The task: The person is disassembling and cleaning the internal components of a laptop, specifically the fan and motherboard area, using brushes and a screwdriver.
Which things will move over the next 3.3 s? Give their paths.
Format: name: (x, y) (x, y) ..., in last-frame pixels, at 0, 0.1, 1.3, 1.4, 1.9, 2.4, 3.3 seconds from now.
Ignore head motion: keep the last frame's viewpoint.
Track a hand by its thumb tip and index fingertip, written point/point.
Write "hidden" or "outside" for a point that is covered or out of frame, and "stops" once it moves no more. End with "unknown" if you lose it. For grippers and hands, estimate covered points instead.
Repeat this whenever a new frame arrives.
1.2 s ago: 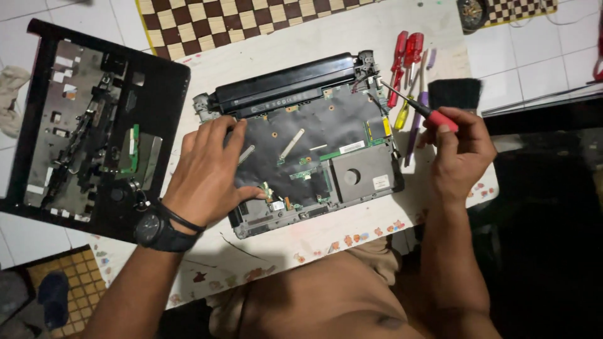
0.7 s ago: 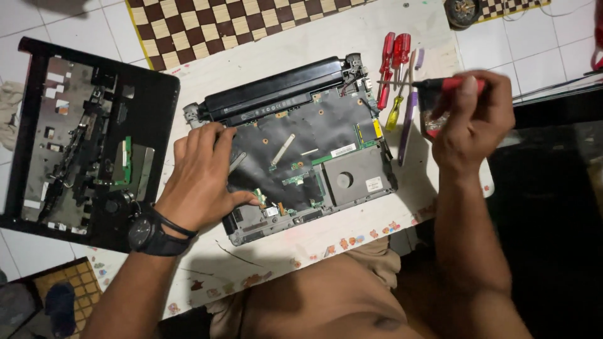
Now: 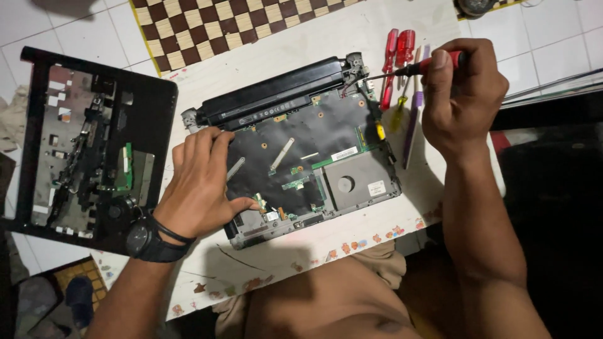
red and black screwdriver: (418, 68) (415, 70) (401, 146) (399, 149) (402, 152) (426, 119) (388, 52)
left hand: (259, 207)/(233, 135) (260, 206)/(232, 135) (247, 204)/(232, 138) (244, 203)/(234, 138) (219, 161)/(232, 125) (245, 147)/(253, 122) (362, 77)/(369, 68)
right hand: (444, 52)/(441, 57) (444, 54)/(440, 58) (428, 131)/(421, 135) (425, 136)/(418, 140) (424, 144)/(416, 143) (464, 105)/(454, 108) (394, 32)/(400, 38)

